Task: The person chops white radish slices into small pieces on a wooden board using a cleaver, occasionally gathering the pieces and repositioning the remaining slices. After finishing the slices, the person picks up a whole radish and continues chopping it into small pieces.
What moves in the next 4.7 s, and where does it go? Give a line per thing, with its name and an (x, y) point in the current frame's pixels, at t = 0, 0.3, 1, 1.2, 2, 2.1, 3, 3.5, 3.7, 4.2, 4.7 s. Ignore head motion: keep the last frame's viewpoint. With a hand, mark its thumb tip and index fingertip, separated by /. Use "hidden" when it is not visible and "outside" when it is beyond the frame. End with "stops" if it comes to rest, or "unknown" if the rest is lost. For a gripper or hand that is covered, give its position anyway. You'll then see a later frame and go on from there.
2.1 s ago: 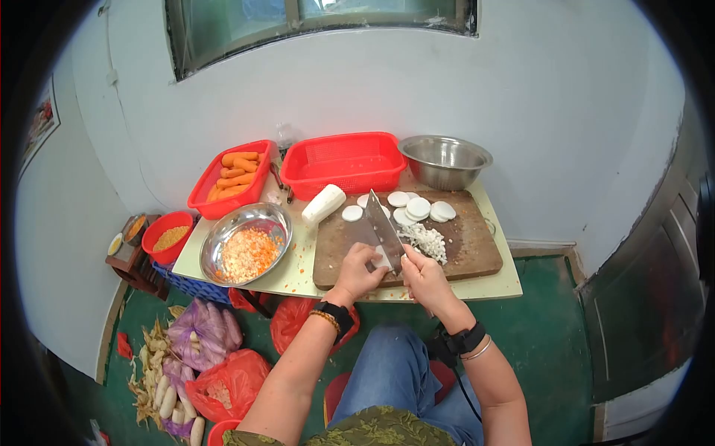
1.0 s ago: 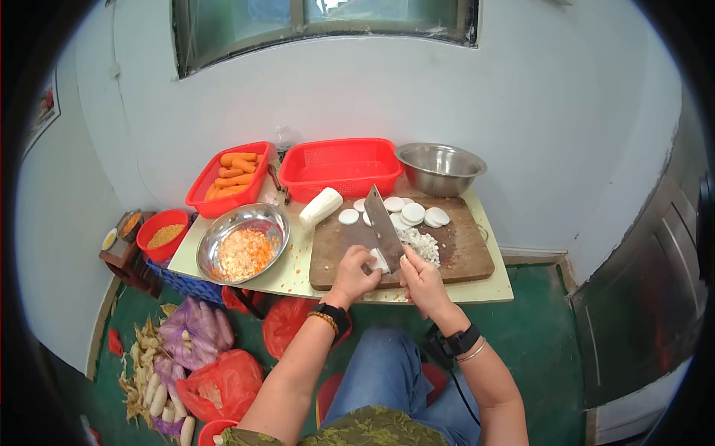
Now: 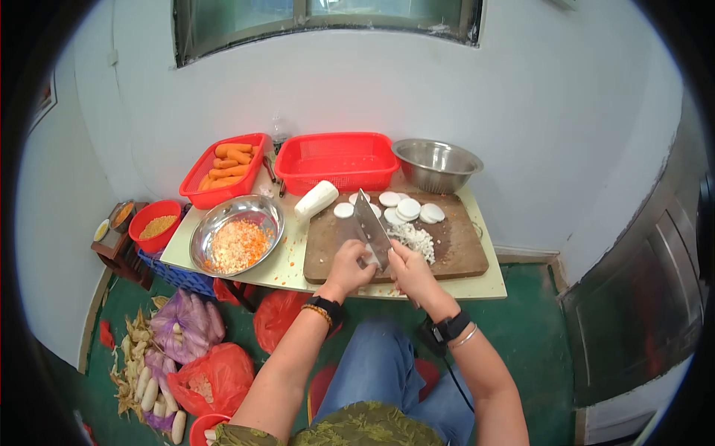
right hand: (389, 252)/(387, 241) (395, 256)/(393, 241) (385, 252)/(381, 242) (377, 245)/(375, 238) (388, 258)/(384, 245) (388, 259)/(382, 247) (389, 249)/(383, 245) (384, 252)/(378, 246) (385, 252)/(381, 242) (383, 250)/(377, 251) (392, 253)/(386, 246)

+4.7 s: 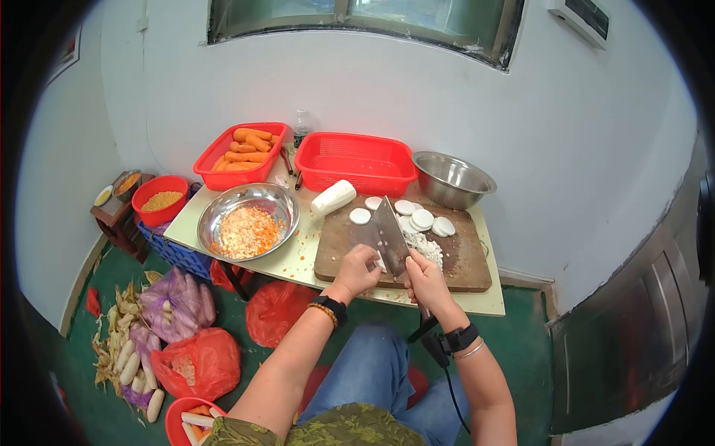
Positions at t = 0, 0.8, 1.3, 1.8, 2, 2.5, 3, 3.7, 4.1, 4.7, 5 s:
steel cleaver: (391, 240) (383, 239) (381, 244) (389, 236) (384, 238) (381, 238) (377, 244) (403, 232) (418, 223) (447, 223) (458, 226)
bunch of cut white radish pieces: (380, 262) (378, 262) (378, 264) (378, 263) (378, 263) (376, 263) (374, 261) (388, 260) (388, 260) (396, 253) (414, 249)
left hand: (378, 265)/(376, 260) (376, 264)/(376, 259) (377, 264)/(376, 262) (376, 263)/(375, 257) (373, 262)/(374, 257) (372, 260)/(372, 256) (369, 257)/(370, 253) (384, 237)/(371, 230) (383, 237)/(379, 230) (409, 256)/(382, 239) (419, 236)/(400, 228)
right hand: (408, 260)/(401, 252) (400, 261)/(391, 253) (395, 259)/(391, 256) (407, 256)/(400, 249) (403, 258)/(395, 253) (396, 260)/(395, 248) (392, 262)/(389, 256) (422, 255)/(417, 243) (438, 246)/(432, 234) (463, 249)/(457, 238) (473, 252)/(468, 241)

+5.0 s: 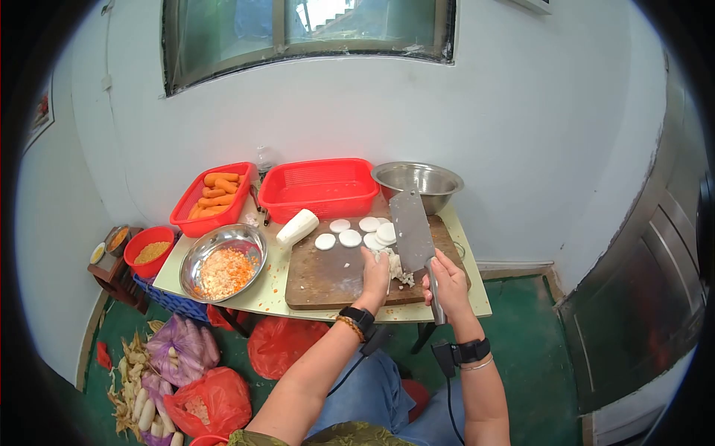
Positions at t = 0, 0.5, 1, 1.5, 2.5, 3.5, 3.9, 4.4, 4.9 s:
steel cleaver: (413, 235) (378, 253) (380, 265) (412, 255) (443, 288) (419, 294) (406, 285) stops
bunch of cut white radish pieces: (383, 264) (381, 275) (381, 275) (381, 275) (382, 270) (374, 271) (372, 269) (367, 267) (362, 269)
left hand: (383, 251)/(366, 246) (367, 253)/(353, 225) (386, 286)/(389, 265) (374, 269)/(382, 254) (391, 281)/(371, 259) (369, 283)/(370, 257) (372, 282)/(369, 249) (363, 281)/(362, 253) (367, 282)/(357, 257)
right hand: (432, 260)/(429, 248) (392, 295)/(389, 276) (400, 305)/(393, 290) (428, 292)/(424, 278) (441, 324)/(439, 313) (421, 332)/(420, 318) (415, 320)/(413, 307) stops

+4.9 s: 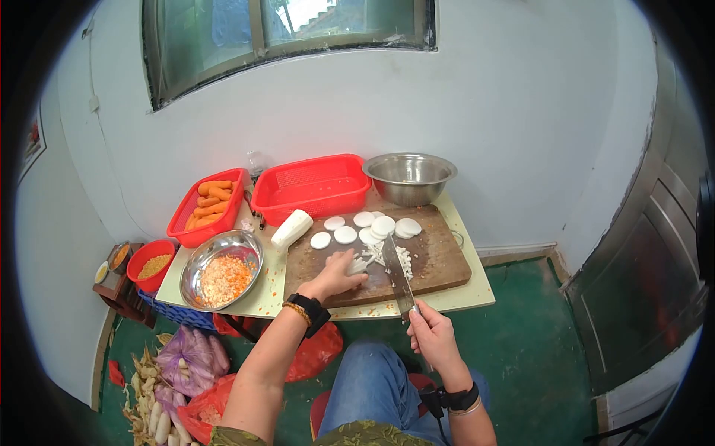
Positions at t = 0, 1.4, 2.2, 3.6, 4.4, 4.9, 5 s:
steel cleaver: (399, 279) (385, 269) (414, 267) (363, 268) (362, 263) stops
bunch of cut white radish pieces: (357, 265) (355, 266) (343, 266) (353, 267) stops
left hand: (364, 278)/(352, 254) (361, 277)/(353, 256) (368, 263)/(365, 258) (353, 268)/(352, 263) stops
right hand: (412, 313)/(409, 301) (401, 296)/(398, 291) (434, 306)/(430, 291) (378, 303)/(377, 289) (377, 279)/(371, 280) (375, 292)/(372, 285) (374, 293)/(371, 285)

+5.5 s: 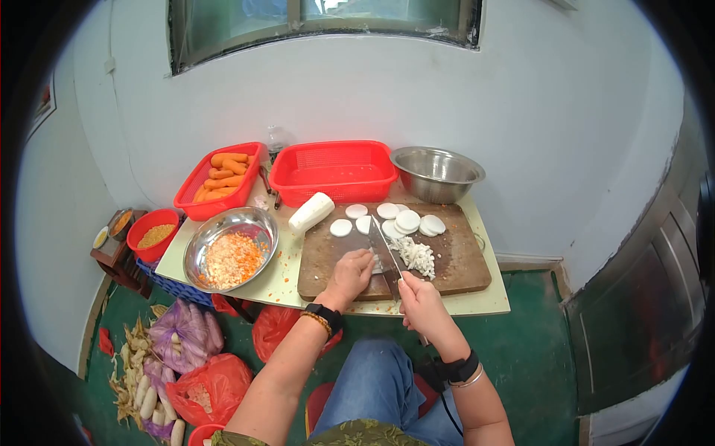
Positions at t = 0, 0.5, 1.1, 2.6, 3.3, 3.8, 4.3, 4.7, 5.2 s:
right hand: (400, 282)/(395, 285) (406, 278)/(400, 276) (403, 288)/(400, 278) (405, 278)/(403, 268) (392, 278)/(392, 285) (405, 277)/(397, 272) (396, 285)/(392, 290) (387, 277)/(383, 279) (391, 280)/(389, 268)

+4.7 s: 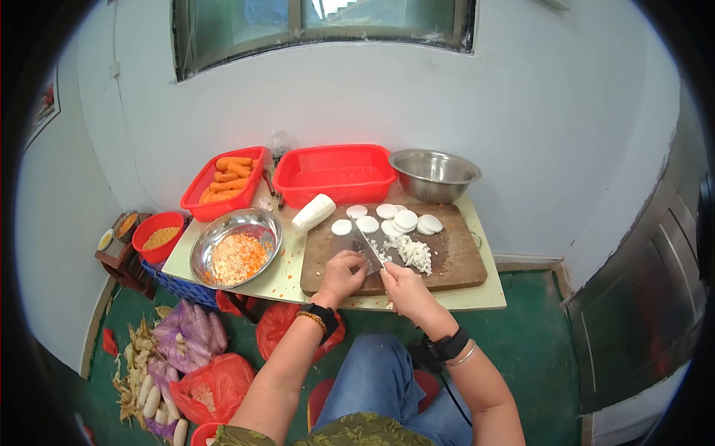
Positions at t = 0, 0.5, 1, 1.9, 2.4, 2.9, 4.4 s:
left hand: (366, 267)/(364, 260) (363, 268)/(360, 261) (362, 268)/(359, 265) (365, 270)/(361, 262) (363, 269)/(359, 265) (361, 266)/(358, 264) (341, 253)/(342, 250)

